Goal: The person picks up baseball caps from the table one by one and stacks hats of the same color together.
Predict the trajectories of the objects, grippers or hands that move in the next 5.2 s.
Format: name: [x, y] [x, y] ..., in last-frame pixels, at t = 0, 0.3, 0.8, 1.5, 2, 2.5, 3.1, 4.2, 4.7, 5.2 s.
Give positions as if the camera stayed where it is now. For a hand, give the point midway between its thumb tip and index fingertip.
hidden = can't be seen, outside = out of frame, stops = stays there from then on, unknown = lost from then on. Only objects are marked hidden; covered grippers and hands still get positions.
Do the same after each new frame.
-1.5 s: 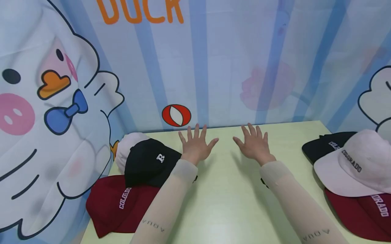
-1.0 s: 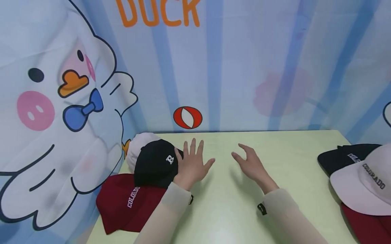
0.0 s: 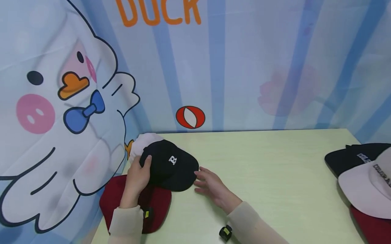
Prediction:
black cap with letter R: [169, 165] [172, 163] [186, 158] [217, 173] [219, 178] [221, 170] [216, 164] [211, 163] [202, 160] [200, 159]
left hand: [151, 154] [157, 147] [172, 136] [208, 143] [212, 146] [205, 139] [201, 140] [198, 141] [188, 140] [186, 139]
right hand: [197, 167] [198, 167] [209, 167] [228, 146] [232, 154] [234, 146] [228, 140] [226, 149] [218, 148] [214, 146]

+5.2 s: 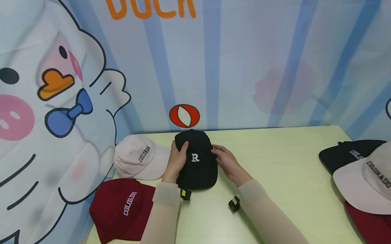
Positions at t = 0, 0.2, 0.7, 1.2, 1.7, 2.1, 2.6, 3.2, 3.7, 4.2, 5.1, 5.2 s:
dark red Colorado cap: [122, 209] [122, 209] [122, 209] [122, 209] [122, 209] [122, 209] [132, 209] [139, 202] [160, 192] [192, 195] [230, 186] [234, 184]
left hand: [180, 139] [180, 139] [182, 136] [178, 142] [132, 168] [105, 184] [107, 189] [121, 173] [150, 163] [194, 162] [229, 152] [230, 149]
right hand: [210, 145] [210, 145] [215, 147] [210, 162] [182, 187] [172, 197] [168, 201] [172, 199] [186, 176] [200, 153] [242, 156] [245, 154]

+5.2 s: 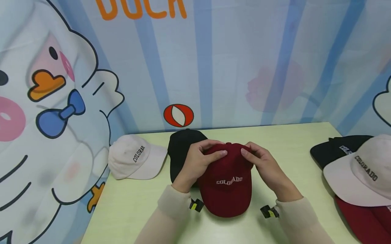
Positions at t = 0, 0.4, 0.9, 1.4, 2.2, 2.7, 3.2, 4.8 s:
dark red Colorado cap: [226, 180] [239, 167] [244, 156] [238, 152] [236, 153] [235, 152] stops
left hand: [223, 147] [225, 136] [221, 132] [217, 136] unknown
right hand: [237, 151] [247, 140] [255, 132] [245, 126] [244, 130] [241, 132] [240, 133] [329, 156]

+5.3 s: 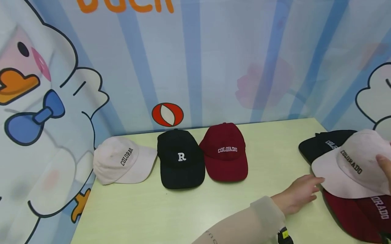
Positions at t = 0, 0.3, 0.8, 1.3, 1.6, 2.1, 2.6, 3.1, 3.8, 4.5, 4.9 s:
pale pink Colorado cap: [355, 165] [353, 163] [351, 164] [339, 162] [323, 157] [299, 174] [290, 176] [287, 169] [277, 158] [271, 151] [268, 150]
left hand: [312, 175] [318, 177] [315, 178] [305, 179] [287, 169] [268, 134] [260, 142] [258, 139] [250, 143] [250, 147] [249, 147]

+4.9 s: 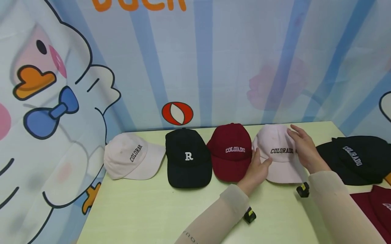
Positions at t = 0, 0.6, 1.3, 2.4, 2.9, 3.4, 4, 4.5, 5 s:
pale pink Colorado cap: [133, 157] [133, 157] [133, 157] [133, 157] [133, 157] [133, 160] [138, 151] [184, 170] [220, 188]
left hand: [258, 149] [256, 149] [203, 154] [120, 160] [110, 156] [118, 147] [126, 137] [173, 146] [214, 158]

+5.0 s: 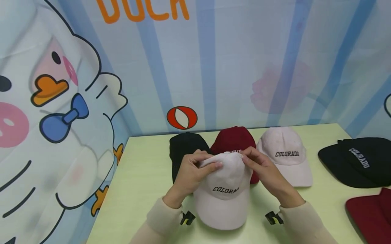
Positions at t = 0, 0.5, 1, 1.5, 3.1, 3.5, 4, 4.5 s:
pale pink Colorado cap: [224, 190] [251, 193] [263, 194] [279, 181] [290, 160] stops
left hand: [218, 160] [235, 157] [241, 153] [250, 142] [267, 153] stops
right hand: [237, 155] [266, 156] [281, 156] [300, 147] unknown

